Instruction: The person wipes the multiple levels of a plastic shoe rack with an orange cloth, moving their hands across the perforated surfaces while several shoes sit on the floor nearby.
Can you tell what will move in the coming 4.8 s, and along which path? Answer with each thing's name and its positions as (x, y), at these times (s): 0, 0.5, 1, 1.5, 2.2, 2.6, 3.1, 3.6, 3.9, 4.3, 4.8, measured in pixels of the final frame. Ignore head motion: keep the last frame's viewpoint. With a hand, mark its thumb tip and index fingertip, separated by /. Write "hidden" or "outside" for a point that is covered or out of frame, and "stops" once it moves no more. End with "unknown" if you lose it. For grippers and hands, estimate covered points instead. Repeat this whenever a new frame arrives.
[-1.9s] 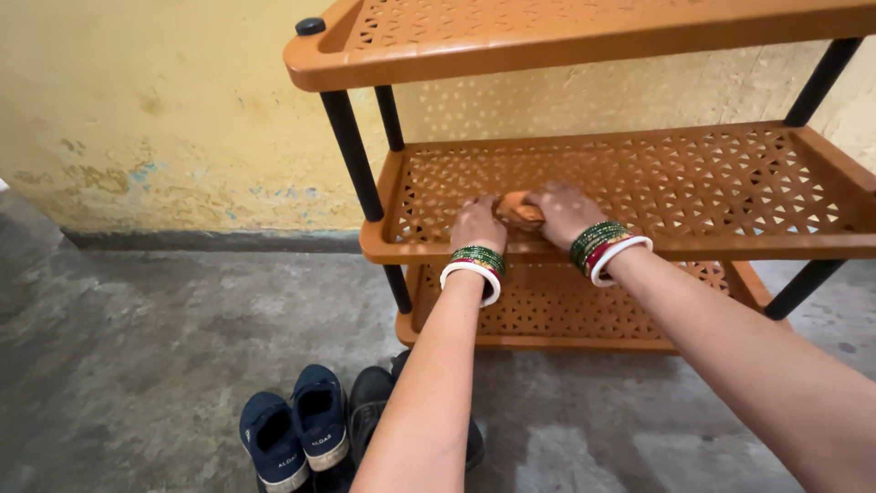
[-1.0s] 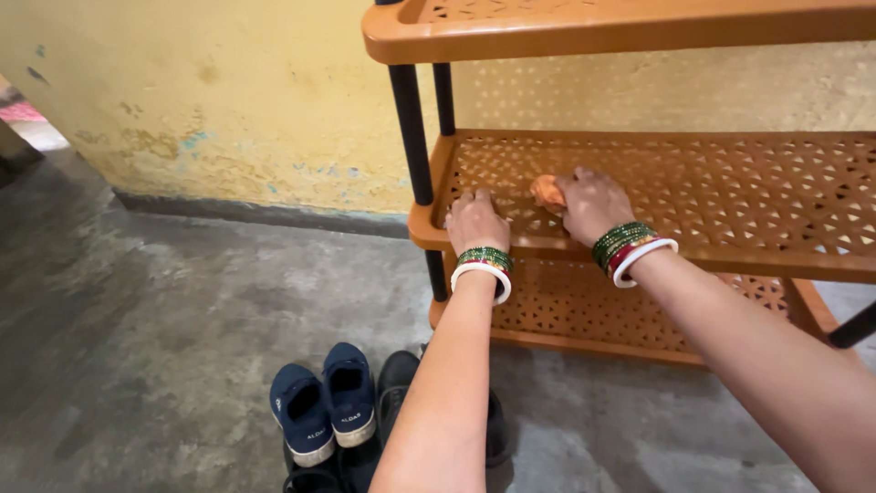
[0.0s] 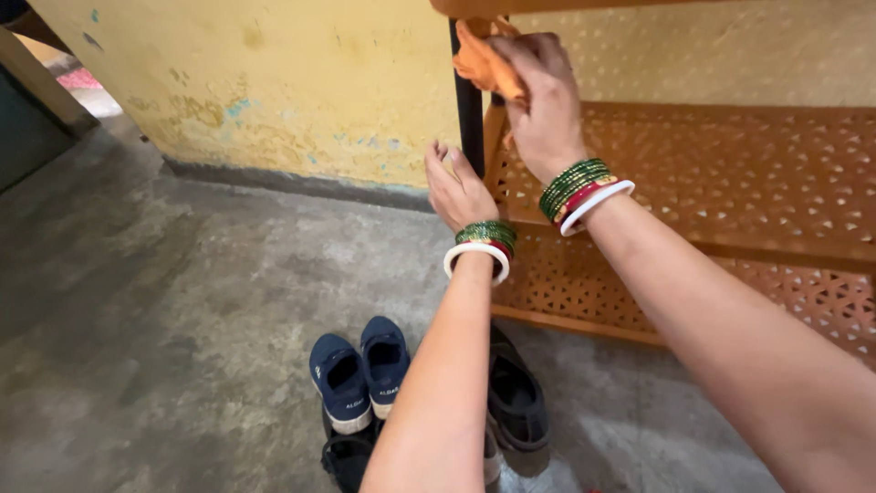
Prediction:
orange cloth: (487, 64) (484, 210) (477, 233) (503, 192) (521, 317) (496, 236) (494, 283) (497, 300) (498, 309) (499, 318) (508, 273)
left hand: (456, 153)/(432, 141) (408, 150)/(420, 143) (416, 146)/(440, 142) (445, 142)/(467, 153) (448, 147)/(452, 145) (440, 151)/(457, 154) (459, 158)/(468, 175) (515, 211)/(517, 186) (506, 258)/(534, 220) (488, 302)/(500, 280) (486, 293)/(489, 284)
right hand: (518, 87)/(503, 35) (500, 221)/(479, 209) (480, 236)/(463, 217) (533, 185)/(497, 173) (533, 283)/(502, 290) (489, 268)/(471, 249) (506, 288)/(479, 274) (500, 276)/(496, 270) (491, 292)/(484, 275) (500, 304)/(492, 292) (507, 265)/(503, 269)

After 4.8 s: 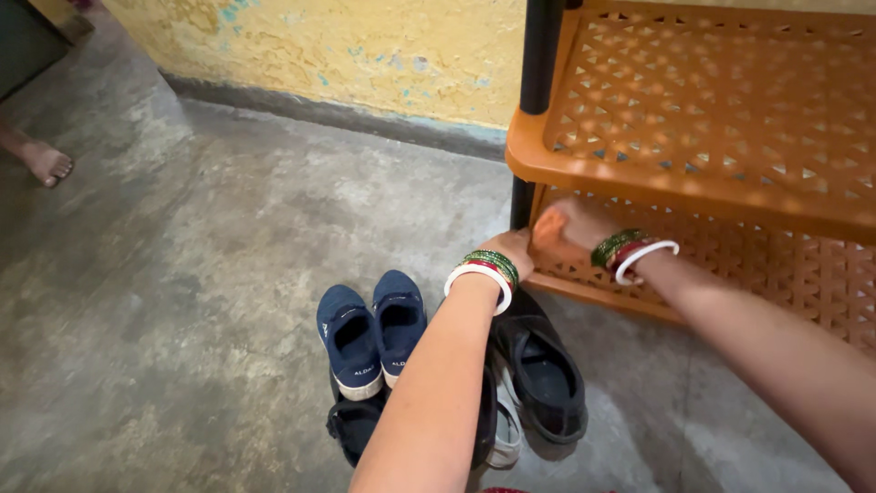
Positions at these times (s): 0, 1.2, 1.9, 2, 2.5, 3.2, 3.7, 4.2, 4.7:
orange cloth: (550, 230) (666, 282) (757, 316) (837, 352) (819, 349) outside outside outside hidden
left hand: (524, 253)/(527, 242) (591, 246)/(585, 242) (705, 274)/(702, 262) (724, 284)/(725, 265) (765, 299)/(767, 277) (815, 327)/(814, 311) (864, 352)/(859, 343) (848, 352)/(809, 326) (791, 269)/(774, 242)
right hand: (550, 220)/(543, 224) (667, 254)/(664, 258) (784, 308)/(772, 301) (829, 328)/(824, 323) (833, 334)/(842, 333) outside outside outside outside

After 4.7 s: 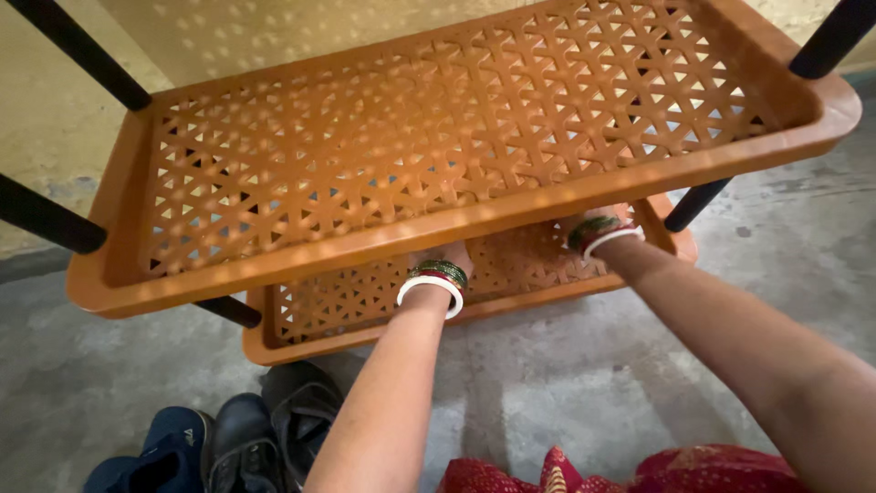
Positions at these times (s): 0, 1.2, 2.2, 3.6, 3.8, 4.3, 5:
orange cloth: hidden hidden (635, 254) (838, 148) (788, 186) (730, 212) (726, 279)
left hand: (457, 236)/(444, 217) (497, 253)/(500, 234) (537, 262)/(544, 227) (723, 235)/(755, 224) (747, 215)/(783, 199) (704, 210)/(777, 154) (693, 269)/(745, 244)
right hand: (532, 228)/(533, 217) (600, 187)/(600, 185) (644, 261)/(631, 246) (840, 122)/(853, 105) (811, 146)/(840, 123) (749, 164)/(761, 144) (700, 243)/(690, 235)

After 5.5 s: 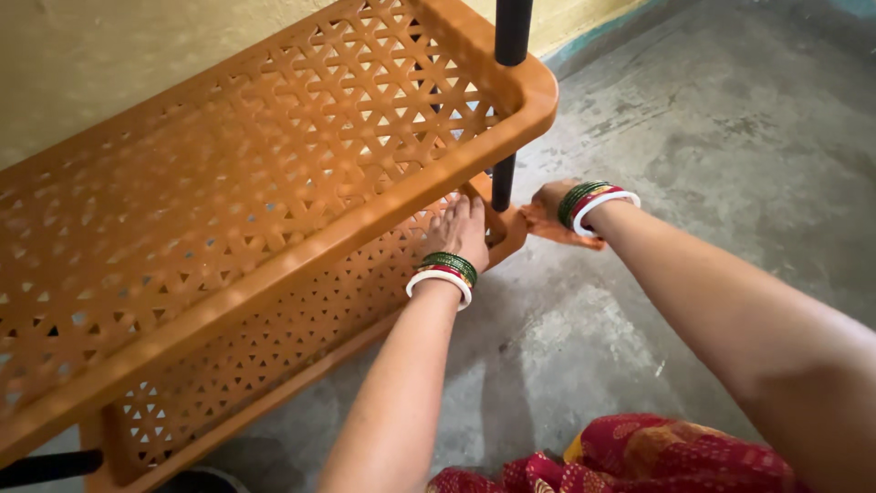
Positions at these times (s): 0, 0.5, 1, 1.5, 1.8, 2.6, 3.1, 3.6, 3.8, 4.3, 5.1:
orange cloth: (554, 227) (560, 232) (534, 203) (540, 188) (539, 234) (468, 226) (434, 230) (430, 262) (466, 240) (473, 223) (411, 268)
left hand: (474, 237)/(474, 195) (492, 240)/(489, 200) (489, 249)/(479, 207) (499, 252)/(460, 201) (493, 248)/(461, 205) (416, 244)/(414, 233) (387, 242)/(397, 232) unknown
right hand: (544, 225)/(539, 212) (525, 215)/(536, 220) (518, 176)/(519, 172) (519, 151)/(517, 145) (529, 231)/(529, 213) (475, 241)/(470, 240) (444, 219)/(426, 218) (420, 249)/(432, 249) (457, 235)/(456, 226) (456, 244)/(468, 222) (397, 267)/(412, 261)

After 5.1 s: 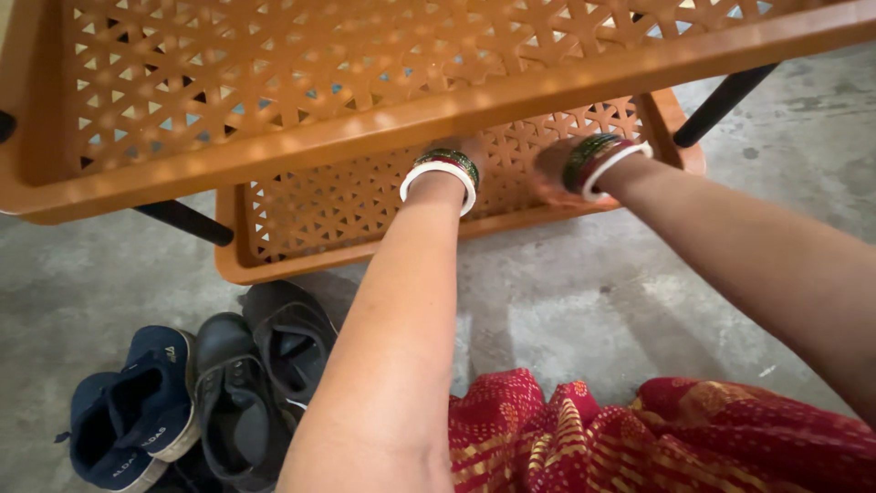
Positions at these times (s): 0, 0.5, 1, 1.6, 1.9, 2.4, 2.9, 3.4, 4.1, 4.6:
orange cloth: (554, 186) (570, 125) (504, 194) (471, 195) (525, 185) (526, 126) (451, 170) hidden hidden (404, 177)
right hand: (543, 180)/(556, 180) (555, 101)/(559, 85) (520, 185)/(515, 163) (468, 189)/(458, 170) (534, 190)/(541, 174) (513, 175)/(533, 150) (428, 185)/(437, 170) (445, 168)/(453, 147) (452, 165)/(455, 144) (394, 165)/(393, 157)

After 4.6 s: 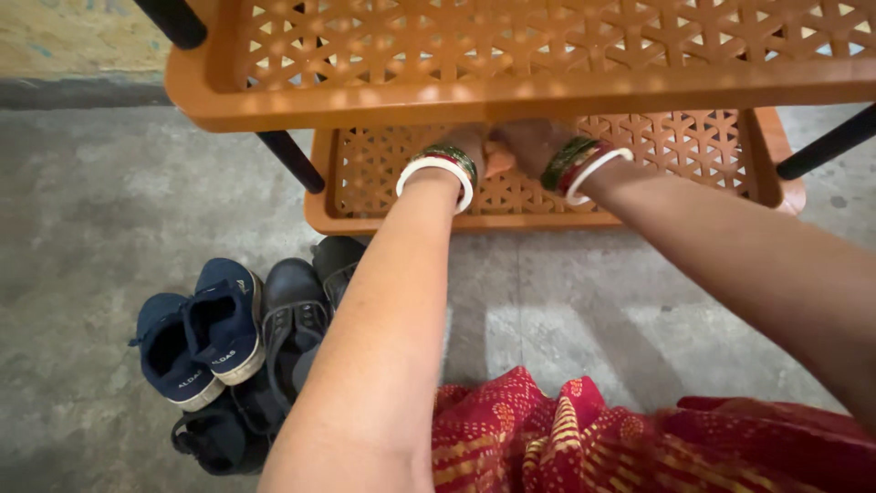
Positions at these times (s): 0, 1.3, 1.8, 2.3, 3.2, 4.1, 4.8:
orange cloth: (498, 157) (403, 180) (453, 208) (559, 233) (669, 44) (755, 43) (689, 30)
left hand: (481, 144)/(486, 126) (374, 167)/(380, 167) (421, 187)/(418, 179) (523, 163)/(513, 151) (570, 58)/(553, 37) (573, 1)/(536, 32) outside/(473, 6)
right hand: (492, 144)/(490, 137) (419, 175)/(398, 160) (445, 197)/(452, 196) (531, 218)/(544, 215) (716, 9)/(702, 8) (798, 40)/(805, 32) (714, 38)/(709, 0)

